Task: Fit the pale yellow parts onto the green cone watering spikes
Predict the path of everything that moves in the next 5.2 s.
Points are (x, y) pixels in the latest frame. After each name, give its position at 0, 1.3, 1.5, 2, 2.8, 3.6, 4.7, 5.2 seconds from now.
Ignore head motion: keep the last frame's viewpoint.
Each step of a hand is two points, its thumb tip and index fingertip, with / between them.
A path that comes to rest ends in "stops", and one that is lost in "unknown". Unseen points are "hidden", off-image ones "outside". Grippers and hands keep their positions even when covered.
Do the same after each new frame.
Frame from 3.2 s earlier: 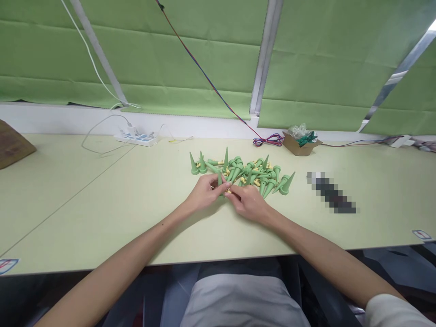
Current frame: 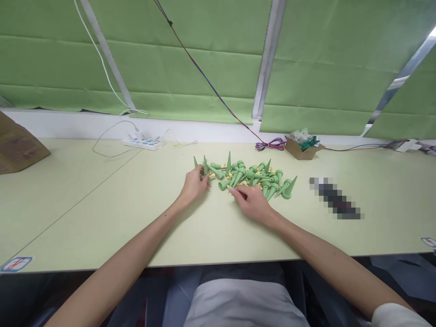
left hand: (210, 175)/(209, 174) (229, 189)/(234, 183) (229, 187)/(234, 185) (225, 183)/(233, 182) (228, 185)/(231, 186) stops
right hand: (232, 189)/(245, 201) (229, 202)/(238, 210) (229, 202)/(239, 211) (229, 202)/(239, 211) (263, 166)/(262, 168) (261, 171)/(260, 165) (270, 170)/(266, 155) (266, 173)/(261, 170)

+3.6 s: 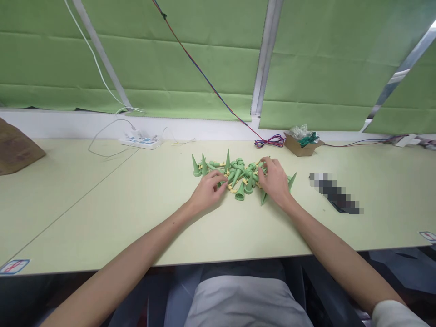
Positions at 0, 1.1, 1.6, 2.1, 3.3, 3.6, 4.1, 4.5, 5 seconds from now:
green cone watering spike: hidden hidden hidden hidden (250, 162) (236, 173) (232, 175) (225, 176) (246, 188)
left hand: (227, 183)/(230, 184) (227, 184)/(231, 184) (228, 184)/(231, 186) (229, 185)/(231, 187) (227, 176)/(230, 175) (232, 181)/(232, 180) (229, 179)/(227, 184) (227, 178)/(222, 185) (243, 196)/(238, 203)
right hand: (260, 169)/(259, 162) (269, 167)/(265, 152) (265, 171)/(260, 167) (262, 171)/(261, 172) (259, 162)/(256, 162) (245, 171)/(242, 172) (246, 172)/(246, 165) (242, 190)/(239, 176) (254, 176)/(247, 174)

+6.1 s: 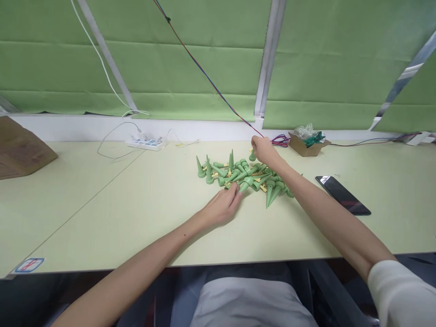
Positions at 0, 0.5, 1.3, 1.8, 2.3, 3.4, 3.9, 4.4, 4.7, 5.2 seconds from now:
green cone watering spike: (245, 184) (247, 186) (248, 188) (248, 188) (248, 188) (250, 204) (255, 213) (259, 220) (259, 221) (256, 216)
green cone watering spike: hidden hidden hidden hidden hidden (252, 163) (231, 186) (219, 191) (218, 198) (216, 198)
left hand: (243, 192)/(237, 198) (244, 194)/(240, 200) (245, 195)/(240, 200) (245, 195)/(240, 200) (245, 195)/(240, 201) (243, 191)/(238, 194) (252, 217)/(246, 217) (255, 226)/(246, 226) (255, 226)/(245, 226) (253, 222)/(246, 222)
right hand: (257, 148)/(252, 147) (256, 155)/(251, 155) (243, 169)/(239, 162) (240, 169)/(239, 162) (240, 160)/(240, 154) (250, 162)/(250, 154) (234, 183)/(225, 175) (224, 197)/(216, 191) (223, 197)/(218, 193) (241, 163)/(237, 160)

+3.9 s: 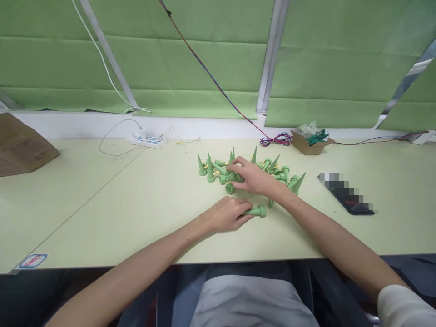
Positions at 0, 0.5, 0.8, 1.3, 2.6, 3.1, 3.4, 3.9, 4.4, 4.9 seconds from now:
green cone watering spike: (256, 212) (260, 219) (260, 219) (257, 215) (256, 214) (256, 214) (256, 214) (257, 214) (256, 209) (250, 203)
green cone watering spike: (232, 184) (220, 189) (219, 197) stops
left hand: (252, 216)/(246, 215) (256, 225)/(247, 224) (256, 225)/(246, 224) (254, 220)/(247, 221) (254, 218)/(246, 220) (253, 219)/(246, 221) (253, 218)/(245, 221) (253, 219)/(245, 221) (254, 214)/(244, 218) (249, 207)/(240, 213)
right hand: (235, 181)/(226, 173) (225, 195)/(217, 189) (224, 195)/(219, 191) (242, 162)/(238, 159) (248, 175)/(247, 168) (242, 167)/(244, 161) (241, 173)/(243, 175) (237, 178)/(240, 178) (247, 166)/(251, 171) (265, 171)/(261, 173)

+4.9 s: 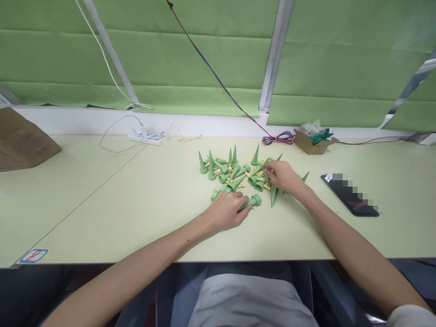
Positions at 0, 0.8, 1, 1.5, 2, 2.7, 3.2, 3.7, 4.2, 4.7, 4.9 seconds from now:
green cone watering spike: (251, 203) (252, 199) (251, 200) (251, 199) (251, 198) (251, 198) (251, 198) (255, 205) (254, 207) (248, 201) (246, 194)
left hand: (250, 207)/(241, 212) (250, 204)/(241, 211) (249, 206)/(238, 215) (249, 205)/(237, 214) (249, 206)/(237, 214) (249, 205)/(236, 214) (249, 205)/(237, 214) (252, 207)/(248, 205) (250, 214)/(260, 201) (247, 208)/(253, 196) (248, 202)/(248, 190)
right hand: (267, 169)/(262, 171) (262, 171)/(258, 173) (262, 172)/(258, 175) (260, 172)/(258, 174) (256, 173)/(257, 174) (255, 171)/(258, 176) (253, 176)/(255, 178) (257, 175)/(257, 177) (259, 172)/(257, 174) (260, 166)/(253, 169) (262, 173)/(254, 174)

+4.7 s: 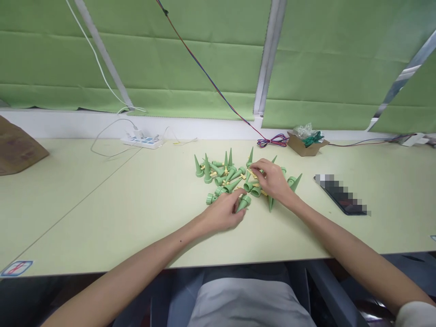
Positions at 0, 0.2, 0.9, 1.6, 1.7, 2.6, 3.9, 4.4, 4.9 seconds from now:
green cone watering spike: (243, 203) (241, 197) (236, 194) (236, 192) (236, 192) (238, 192) (236, 193) (237, 190) (238, 187)
small pale yellow valve part: (253, 172) (253, 177) (247, 188) (244, 191) (244, 191) (245, 192) (242, 189) (243, 189) (246, 188)
left hand: (243, 210)/(248, 199) (244, 204)/(244, 192) (241, 191)/(238, 183) (242, 192)/(240, 182) (241, 192)/(239, 182) (242, 196)/(243, 188) (241, 193)/(239, 185) (241, 193)/(240, 186) (244, 196)/(240, 180)
right hand: (254, 169)/(248, 171) (257, 175)/(249, 177) (251, 184)/(245, 184) (248, 188)/(244, 186) (248, 187)/(244, 185) (248, 187)/(249, 183) (244, 189)/(243, 194) (244, 188)/(250, 200) (246, 184)/(253, 198)

